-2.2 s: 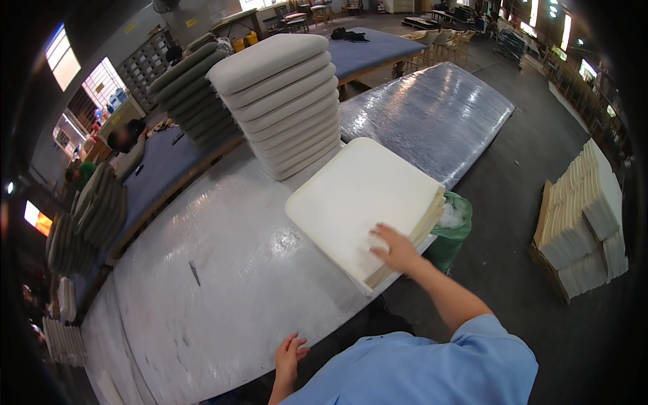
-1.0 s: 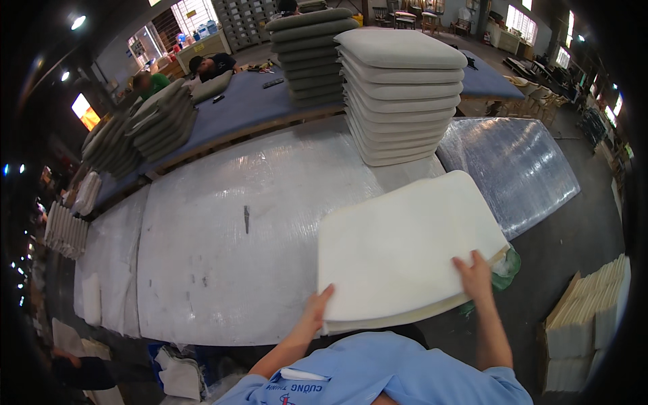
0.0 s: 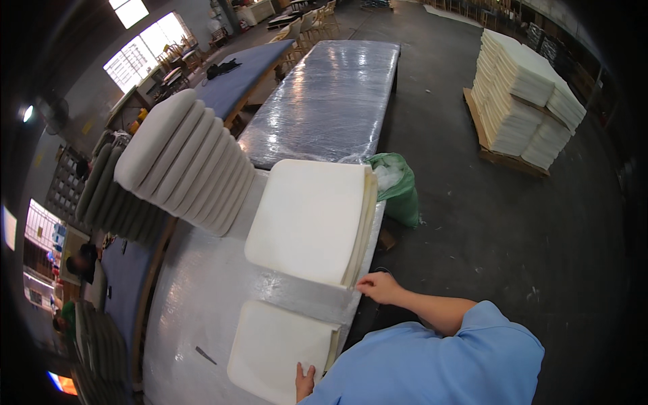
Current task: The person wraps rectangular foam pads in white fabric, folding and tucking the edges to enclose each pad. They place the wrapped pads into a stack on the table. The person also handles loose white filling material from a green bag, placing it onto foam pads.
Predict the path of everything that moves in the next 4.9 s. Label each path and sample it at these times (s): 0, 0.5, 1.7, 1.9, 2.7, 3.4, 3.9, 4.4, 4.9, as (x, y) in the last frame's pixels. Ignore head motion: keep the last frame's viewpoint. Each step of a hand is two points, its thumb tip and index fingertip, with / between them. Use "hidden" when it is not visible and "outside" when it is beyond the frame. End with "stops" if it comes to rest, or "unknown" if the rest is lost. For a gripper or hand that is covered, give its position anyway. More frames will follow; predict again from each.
tuft of white fiber filling: hidden (386, 179) (385, 148) (382, 132) (323, 233) (320, 263) (324, 264) (312, 279) (297, 318)
left hand: (315, 363)/(295, 360) (314, 346)/(310, 354) (328, 310)/(322, 314) (341, 285)/(334, 288) (323, 252)/(315, 246) (325, 275)/(319, 274) (316, 288)/(311, 283) (316, 279)/(312, 278) (288, 333)/(288, 337)
right hand: (358, 287)/(359, 286) (386, 182)/(384, 179) (390, 137)/(391, 143) (390, 121)/(387, 127) (321, 198)/(322, 209) (307, 238)/(305, 245) (327, 231)/(323, 233) (321, 274)/(313, 269) (298, 303)/(303, 295)

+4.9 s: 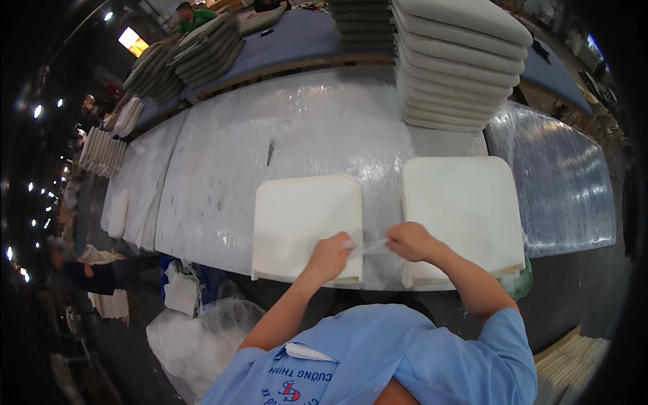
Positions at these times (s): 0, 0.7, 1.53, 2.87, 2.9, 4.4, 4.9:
tuft of white fiber filling: (369, 247) (335, 226) (350, 189) (354, 194) (354, 193) (352, 189) (353, 187)
left hand: (350, 244)/(344, 244) (329, 222)/(334, 227) (335, 184)/(345, 179) (343, 194)/(344, 188) (342, 194)/(343, 189) (348, 188)/(344, 187) (352, 188)/(352, 182)
right hand: (386, 243)/(394, 243) (347, 213)/(348, 218) (367, 189)/(366, 186) (369, 192)/(367, 198) (369, 191)/(368, 197) (359, 194)/(364, 194) (359, 187)/(361, 188)

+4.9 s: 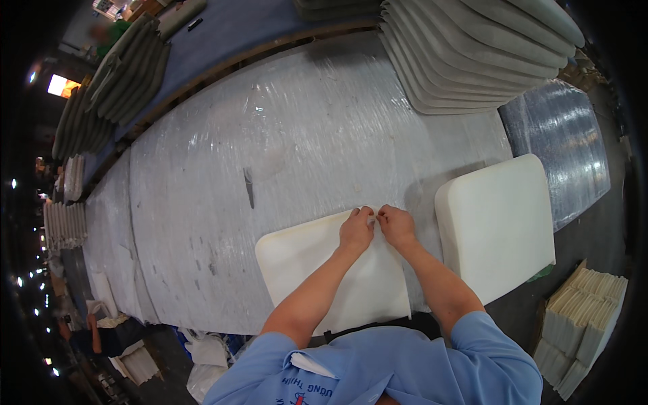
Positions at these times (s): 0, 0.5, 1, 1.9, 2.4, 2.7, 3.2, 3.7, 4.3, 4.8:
tuft of white fiber filling: (373, 218) (375, 218) (374, 218) (373, 214) (354, 222) (345, 248) (354, 258) (350, 268) (353, 269) (360, 273)
left hand: (372, 221)/(369, 213) (373, 225)/(369, 212) (373, 229)/(369, 208) (373, 231)/(363, 191) (354, 220)/(344, 200) (334, 234)/(339, 216) (346, 264)/(351, 246) (331, 264)/(341, 263) (338, 280)/(340, 271) (340, 279)/(344, 261)
right hand: (379, 216)/(381, 215) (384, 214)/(382, 214) (382, 215)/(377, 218) (381, 205)/(376, 203) (374, 209)/(375, 197) (351, 242)/(351, 242) (362, 254)/(364, 256) (363, 260)/(362, 254) (371, 255)/(364, 260) (380, 254)/(375, 261)

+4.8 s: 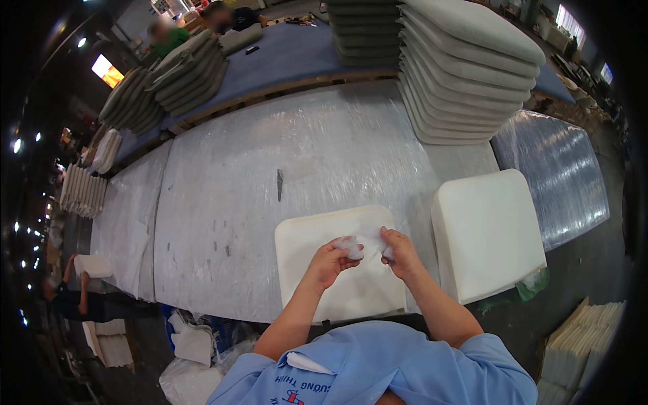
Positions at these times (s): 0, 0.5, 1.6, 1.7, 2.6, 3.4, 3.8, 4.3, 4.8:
tuft of white fiber filling: (364, 246) (391, 250) (499, 281) (507, 278) (514, 305) (534, 295) (534, 286) (544, 280) (527, 267)
clump of white fiber filling: hidden hidden hidden hidden hidden hidden (529, 277) (543, 282) (530, 282)
left hand: (347, 248)/(353, 237) (386, 247)/(402, 245) (497, 275)/(502, 268) (506, 270)/(510, 266) (521, 293)/(518, 296) (543, 285)/(542, 274) (538, 277)/(537, 279) (544, 274)/(546, 273) (532, 268)/(528, 266)
right hand: (382, 228)/(378, 237) (385, 261)/(394, 250) (534, 274)/(531, 275) (536, 276)/(532, 276) (512, 287)/(509, 286) (546, 278)/(544, 275) (529, 279)/(530, 278) (538, 289)/(539, 287) (532, 289)/(534, 285)

